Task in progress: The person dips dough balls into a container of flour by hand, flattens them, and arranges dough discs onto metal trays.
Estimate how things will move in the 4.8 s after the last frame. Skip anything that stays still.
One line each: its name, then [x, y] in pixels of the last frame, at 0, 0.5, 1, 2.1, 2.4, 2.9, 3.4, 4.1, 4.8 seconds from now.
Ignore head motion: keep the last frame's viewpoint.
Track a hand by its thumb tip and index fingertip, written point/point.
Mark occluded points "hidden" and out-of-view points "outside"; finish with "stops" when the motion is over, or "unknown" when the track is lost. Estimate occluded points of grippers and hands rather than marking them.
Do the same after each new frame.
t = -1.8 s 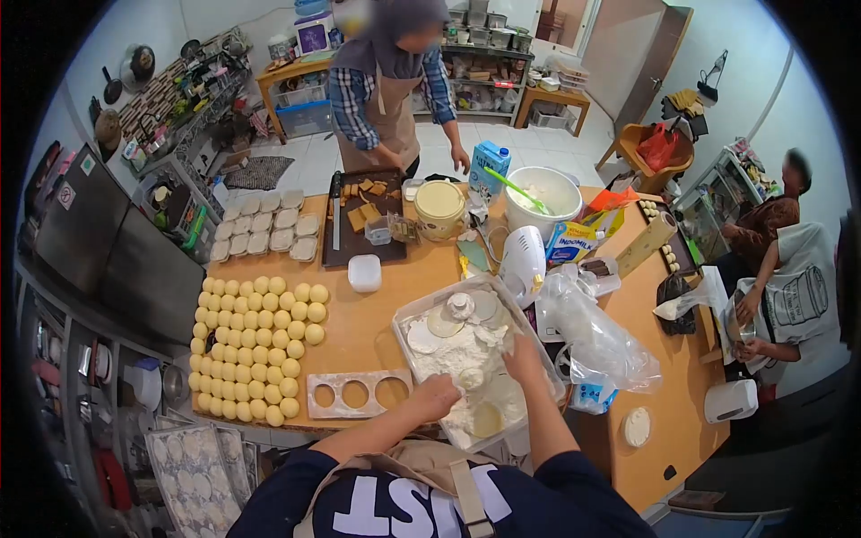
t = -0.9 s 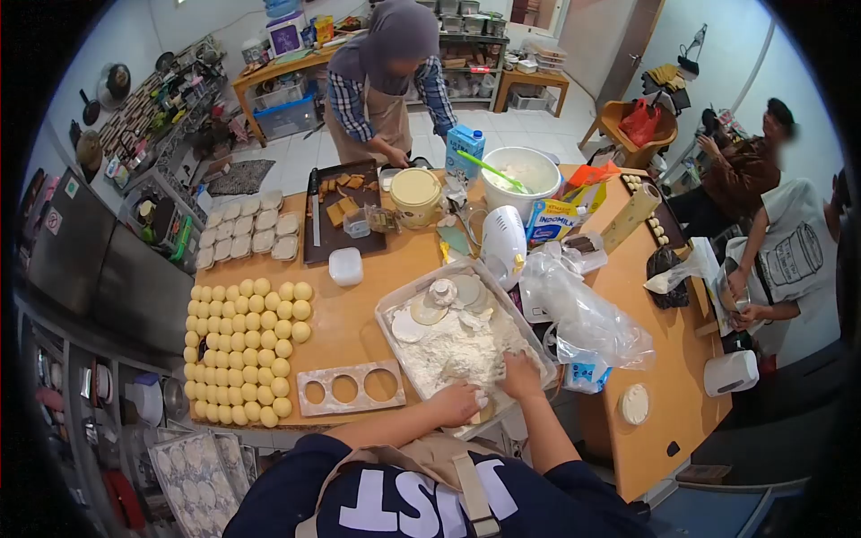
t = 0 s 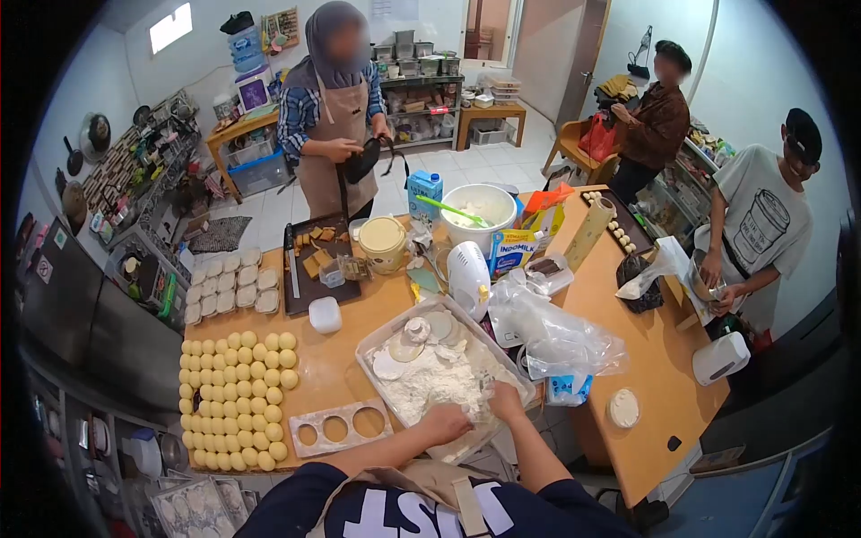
translucent yellowish round lid: hidden [458, 407] [460, 397] [454, 387] [450, 379] [403, 358] [387, 357] stops
flour-coated dough ball: hidden hidden hidden hidden hidden [441, 398] [443, 399] [478, 388] [455, 340]
left hand: [469, 426]/[459, 425] [453, 404]/[449, 400] [460, 414]/[468, 402] [446, 391]/[446, 376] [449, 382]/[449, 369] [401, 356]/[398, 352] [396, 374]/[380, 346] [366, 409]/[355, 389] [361, 425]/[352, 409]
right hand: [489, 396]/[489, 388] [471, 396]/[465, 389] [470, 406]/[458, 391] [463, 391]/[457, 377] [453, 388]/[454, 369] [448, 414]/[450, 375] [472, 424]/[469, 408] [477, 410]/[468, 395] [443, 334]/[449, 326]

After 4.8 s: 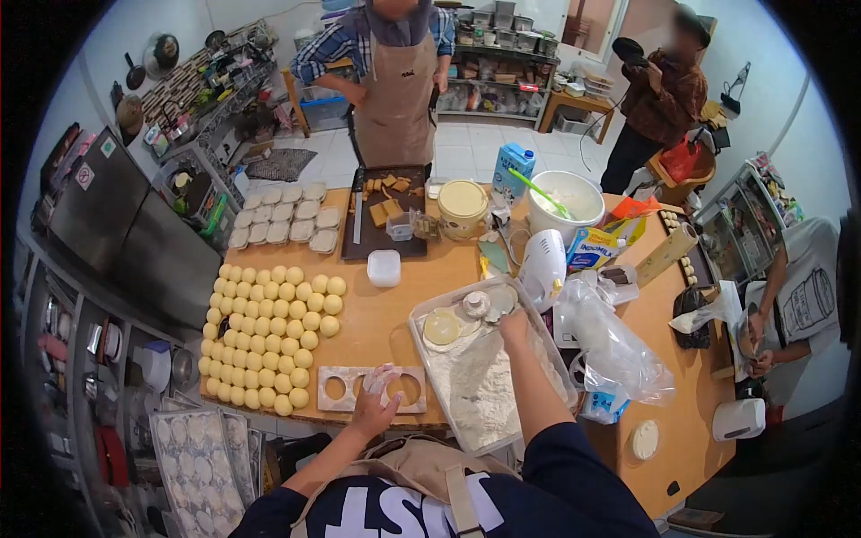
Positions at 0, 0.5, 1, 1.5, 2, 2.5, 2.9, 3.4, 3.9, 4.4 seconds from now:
flour-coated dough ball: [513, 327] [541, 394] [543, 393] [544, 392] [522, 330] stops
left hand: [400, 396]/[396, 376] [389, 396]/[386, 378] [397, 397]/[397, 380] [399, 401]/[399, 383] [390, 404]/[390, 386] [394, 406]/[396, 388] [388, 415]/[389, 397] [374, 401]/[373, 386] [323, 389]/[321, 360] [226, 431]/[209, 405]
right hand: [502, 317]/[509, 310] [473, 362]/[489, 343] [510, 369]/[520, 356] [532, 408]/[537, 384] [522, 374]/[540, 351] [498, 365]/[506, 349] [447, 372]/[455, 360] [489, 404]/[488, 383] [494, 400]/[493, 372] [226, 374]/[213, 361]

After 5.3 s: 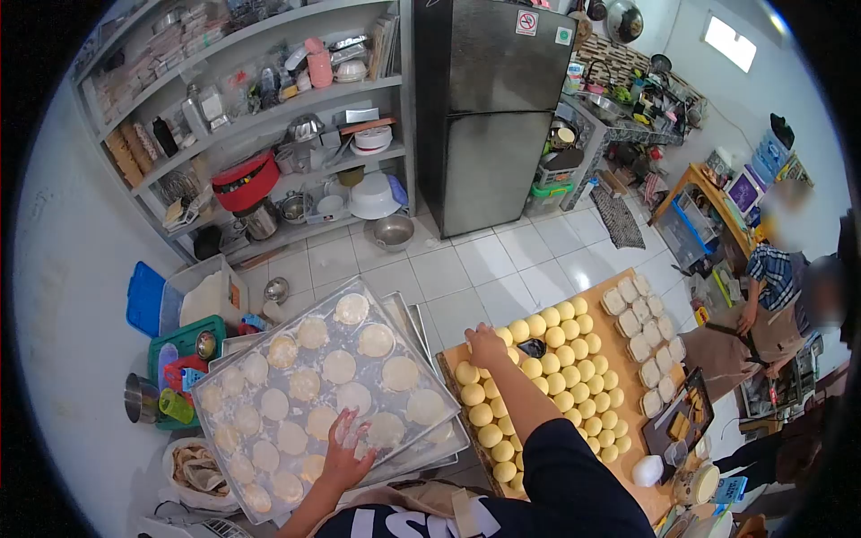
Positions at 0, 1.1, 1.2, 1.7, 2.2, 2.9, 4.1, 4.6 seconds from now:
yellow dough ball: [479, 344] [645, 455] [658, 497] outside outside outside hidden hidden
left hand: [375, 451]/[369, 425] [491, 473]/[509, 455] [517, 485]/[539, 470] outside outside outside [544, 509]/[581, 482] [441, 466]/[445, 419]
right hand: [476, 357]/[471, 338] [636, 466]/[658, 449] [647, 507]/[670, 495] outside outside outside outside [561, 441]/[570, 418]

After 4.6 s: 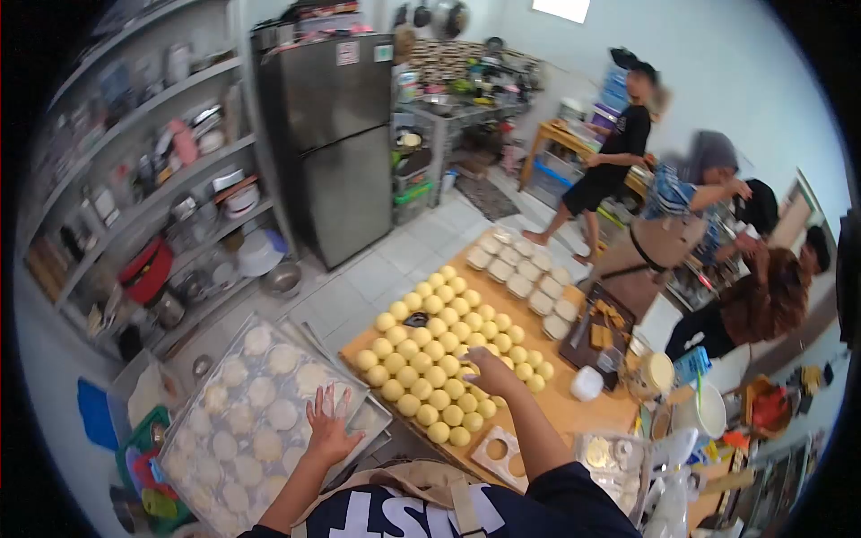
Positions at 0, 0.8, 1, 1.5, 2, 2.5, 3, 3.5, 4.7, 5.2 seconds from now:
yellow dough ball: [385, 321] [383, 320] [381, 319] [375, 307] [394, 304] [596, 460] [584, 511] [584, 510] [618, 523] hidden
left hand: [366, 436]/[348, 391] [318, 454]/[287, 422] [318, 451]/[289, 421] [323, 447]/[295, 415] [354, 439]/[337, 401] [464, 442]/[481, 405] [533, 489]/[562, 455] [531, 500]/[556, 467] [542, 503]/[560, 477] [498, 476]/[512, 449]
right hand: [464, 379]/[463, 358] [383, 332]/[374, 320] [383, 332]/[375, 319] [378, 318]/[366, 302] [401, 318]/[394, 294] [587, 467]/[597, 451] [577, 531]/[600, 514] [586, 522]/[594, 512] [602, 533]/[610, 526] [609, 481]/[623, 469]

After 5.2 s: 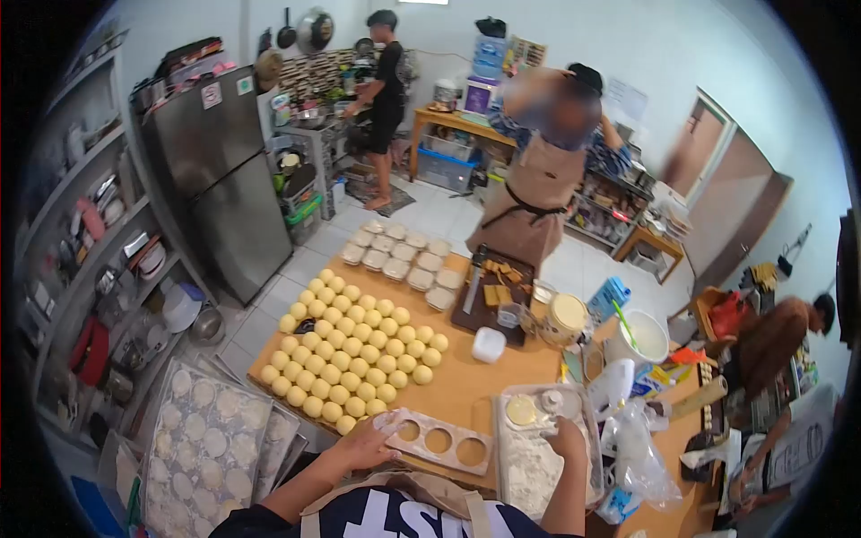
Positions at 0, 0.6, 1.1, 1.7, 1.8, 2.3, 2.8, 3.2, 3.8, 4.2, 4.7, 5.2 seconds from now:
yellow dough ball: [288, 324] [288, 324] [284, 322] [272, 315] [268, 313] [431, 372] [525, 471] [523, 470] [524, 467] [583, 486] stops
left hand: [397, 455]/[403, 425] [276, 443]/[269, 419] [257, 448]/[250, 429] [266, 442]/[259, 423] [267, 440]/[262, 421] [325, 434]/[327, 408] [480, 436]/[487, 391] [470, 476]/[473, 439] [473, 481]/[474, 443] [479, 484]/[483, 447] [478, 481]/[480, 445] [441, 453]/[440, 443]
right hand: [540, 437]/[552, 420] [314, 353]/[310, 335] [286, 329]/[280, 318] [271, 322]/[265, 307] [267, 321]/[262, 303] [423, 381]/[433, 357] [523, 484]/[542, 462] [521, 508]/[533, 487] [517, 481]/[519, 462] [576, 490]/[577, 478] [543, 484]/[550, 466] [548, 479]/[549, 457]

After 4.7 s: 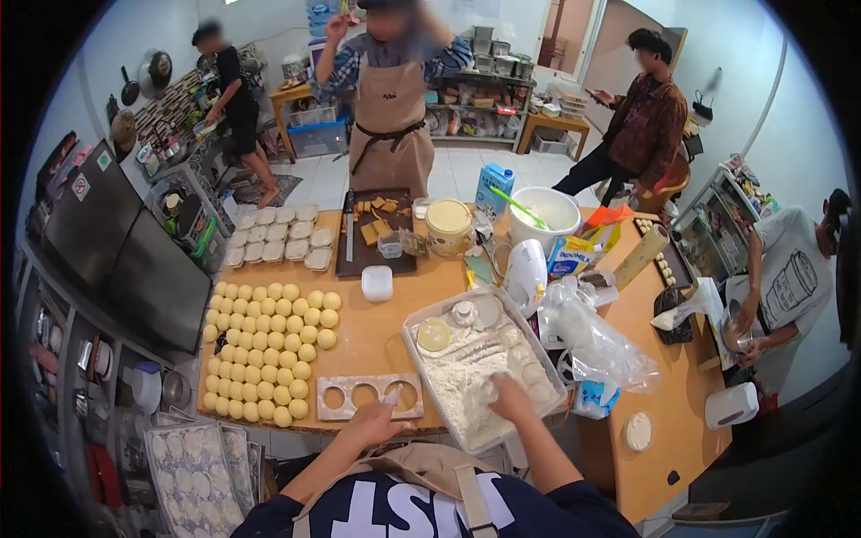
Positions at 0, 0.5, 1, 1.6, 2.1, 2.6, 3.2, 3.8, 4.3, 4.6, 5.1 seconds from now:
yellow dough ball: [210, 332] [210, 332] [210, 332] [211, 336] [209, 334] [189, 331] [392, 342] [462, 395] [462, 394] [464, 391] [480, 399]
left hand: [408, 426]/[395, 388] [358, 410]/[355, 400] [283, 412]/[273, 380] [215, 452]/[201, 436] [216, 458]/[203, 442] [218, 450]/[205, 431] [263, 415]/[255, 387] [360, 385]/[339, 351] [373, 392]/[356, 378] [401, 426]/[386, 388] [413, 434]/[399, 392]
right hand: [491, 405]/[490, 383] [493, 397]/[485, 373] [329, 363]/[323, 343] [209, 343]/[200, 335] [207, 339]/[199, 337] [186, 335]/[173, 326] [384, 354]/[381, 332] [477, 437]/[493, 408] [471, 412]/[473, 398] [462, 414]/[452, 390] [484, 413]/[472, 397]

